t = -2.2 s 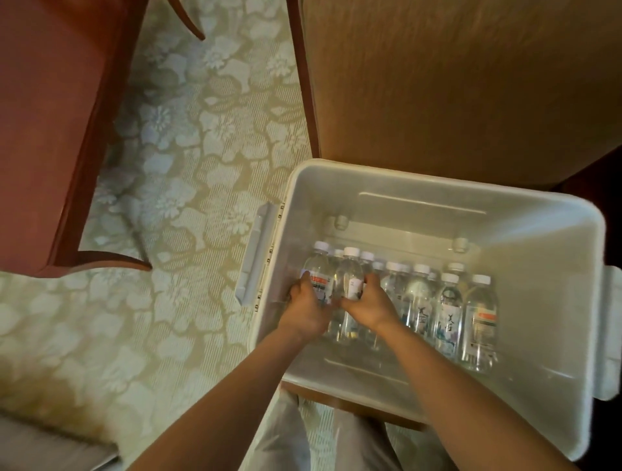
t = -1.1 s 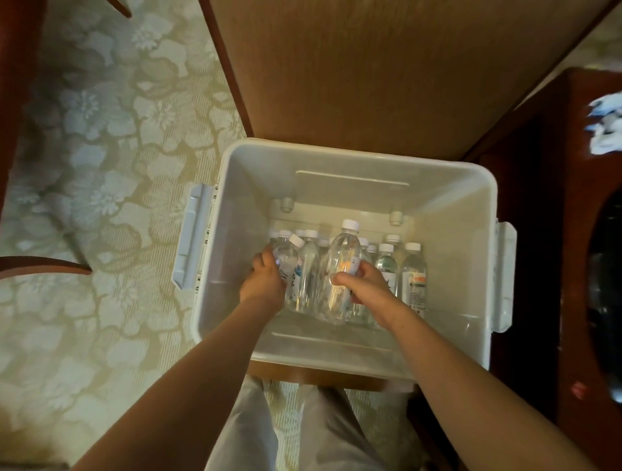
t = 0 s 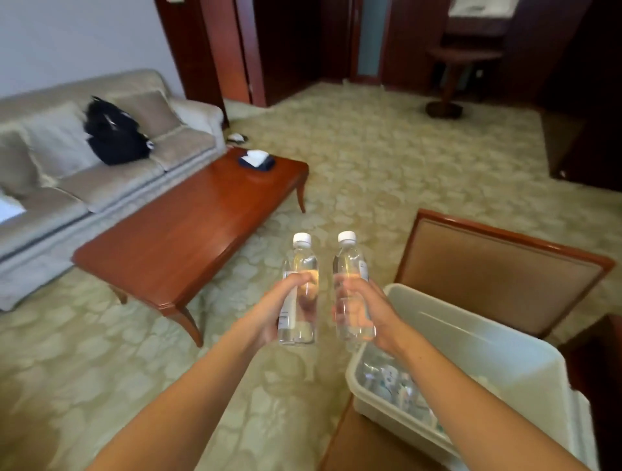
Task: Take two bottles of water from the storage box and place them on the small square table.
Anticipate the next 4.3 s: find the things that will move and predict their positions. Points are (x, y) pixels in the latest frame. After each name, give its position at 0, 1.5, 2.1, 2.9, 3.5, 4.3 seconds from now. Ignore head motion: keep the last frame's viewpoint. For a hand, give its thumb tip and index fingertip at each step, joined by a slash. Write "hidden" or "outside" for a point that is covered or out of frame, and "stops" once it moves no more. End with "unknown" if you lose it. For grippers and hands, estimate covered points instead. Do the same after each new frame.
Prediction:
clear water bottle with white cap: (299, 289) outside outside outside outside outside
clear water bottle with white cap: (352, 286) outside outside outside outside outside
left hand: (316, 280)/(317, 282) outside outside outside outside outside
right hand: (340, 287)/(333, 281) outside outside outside outside outside

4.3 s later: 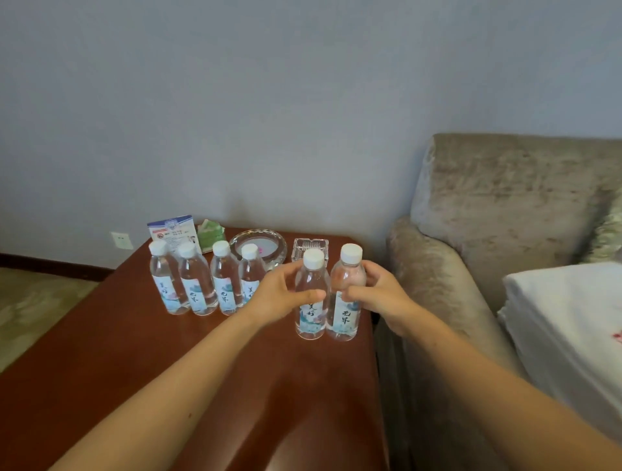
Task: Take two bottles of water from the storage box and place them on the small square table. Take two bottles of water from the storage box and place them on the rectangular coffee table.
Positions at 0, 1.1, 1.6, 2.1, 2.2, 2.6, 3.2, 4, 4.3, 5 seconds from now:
clear water bottle with white cap: (312, 295) (297, 297) (297, 293) (290, 288) (288, 288) (283, 283) stops
clear water bottle with white cap: (346, 293) (327, 291) (328, 288) (319, 281) (317, 280) (312, 276) stops
left hand: (321, 298)/(321, 271) (306, 285)/(288, 261) (302, 318)/(281, 308) (294, 310)/(280, 301) (289, 316)/(286, 305) (290, 315)/(284, 304) (288, 312)/(272, 298) (296, 342)/(283, 297) (305, 326)/(289, 244) unknown
right hand: (343, 299)/(341, 273) (322, 295)/(320, 275) (322, 324)/(324, 299) (313, 317)/(319, 289) (312, 315)/(317, 287) (306, 310)/(319, 283) (304, 308)/(317, 282) (326, 342)/(324, 294) (365, 319)/(361, 237) unknown

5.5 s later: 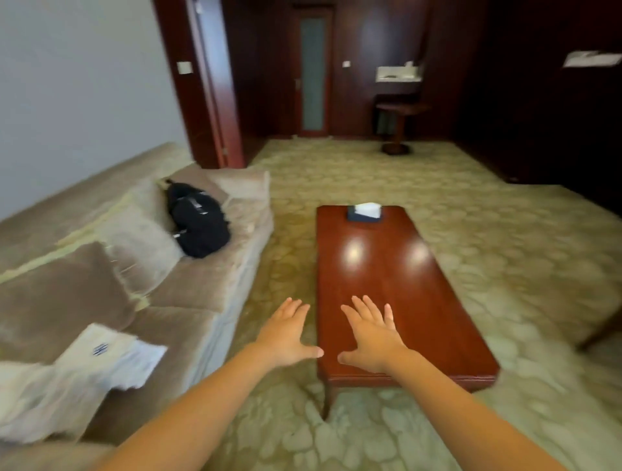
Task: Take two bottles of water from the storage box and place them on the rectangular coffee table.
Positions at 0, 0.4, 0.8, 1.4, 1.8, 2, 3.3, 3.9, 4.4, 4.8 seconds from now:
left hand: (326, 349)/(306, 298) (514, 324)/(497, 277) outside outside outside outside outside outside outside outside
right hand: (337, 354)/(344, 299) (523, 327)/(541, 282) outside outside outside outside outside outside outside outside

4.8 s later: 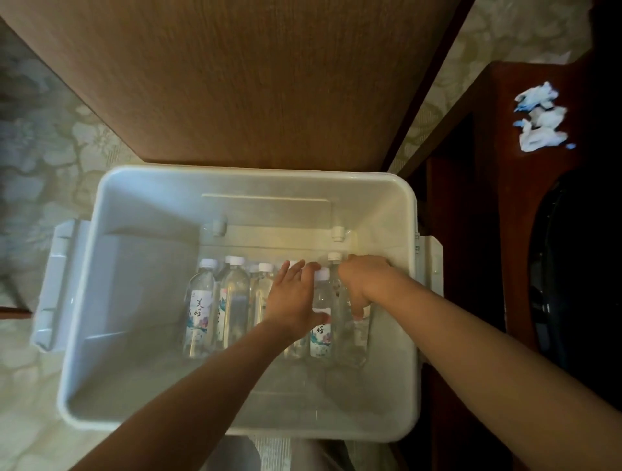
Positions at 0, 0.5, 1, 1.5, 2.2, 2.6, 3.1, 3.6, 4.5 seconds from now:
clear water bottle with white cap: (321, 319) (320, 327) (295, 327) (89, 366) hidden hidden hidden hidden outside
clear water bottle with white cap: (352, 322) (348, 338) (336, 360) outside hidden hidden hidden hidden outside
left hand: (332, 314)/(319, 265) (326, 334)/(313, 290) (307, 333)/(293, 279) outside/(93, 289) unknown
right hand: (357, 315)/(348, 286) (357, 343)/(349, 318) (331, 365)/(338, 327) (22, 358)/(64, 313) unknown

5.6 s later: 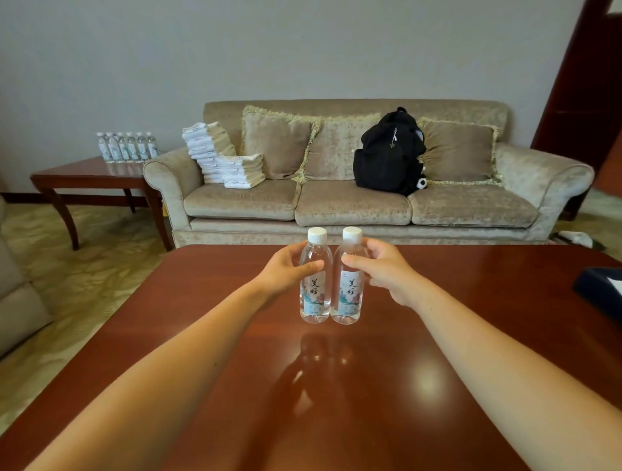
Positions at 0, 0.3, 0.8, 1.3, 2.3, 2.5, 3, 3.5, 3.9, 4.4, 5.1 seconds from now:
clear water bottle with white cap: (315, 277) (302, 278) (301, 286) (301, 285) (298, 231) (298, 231) (298, 231) hidden hidden hidden hidden
clear water bottle with white cap: (349, 277) (333, 279) (330, 285) (330, 286) (335, 218) (335, 218) (335, 218) hidden hidden hidden hidden
left hand: (322, 265)/(325, 250) (308, 267)/(308, 247) (306, 275)/(302, 254) (307, 278)/(296, 251) (315, 353)/(285, 287) (302, 272)/(259, 206) unknown
right hand: (341, 256)/(342, 245) (327, 257)/(327, 246) (325, 265)/(326, 256) (322, 273)/(325, 253) (362, 318)/(355, 262) (368, 218)/(341, 172) unknown

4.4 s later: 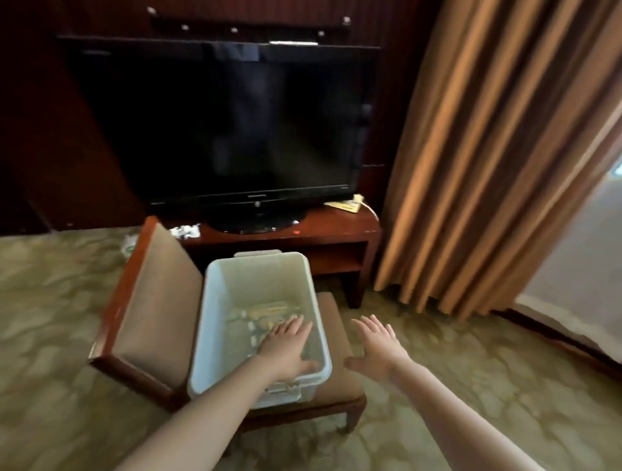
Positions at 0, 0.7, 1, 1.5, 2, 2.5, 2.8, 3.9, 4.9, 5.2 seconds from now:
clear water bottle with white cap: hidden hidden hidden (278, 325) (278, 325) (278, 325) (276, 323) (284, 300) outside outside
clear water bottle with white cap: hidden hidden hidden (274, 317) (274, 317) (275, 321) (278, 319) (272, 291) outside outside
left hand: (319, 359)/(311, 314) (265, 300)/(244, 286) (263, 302)/(236, 301) (272, 311)/(248, 325) (269, 324)/(242, 340) (273, 327)/(243, 342) (275, 324)/(245, 337) (255, 318)/(258, 316) outside unknown
right hand: (342, 357)/(353, 312) (277, 286)/(270, 264) (270, 290)/(255, 276) (275, 297)/(258, 295) (269, 323)/(258, 324) (270, 330)/(258, 330) (274, 328)/(259, 327) (252, 295)/(254, 302) outside outside

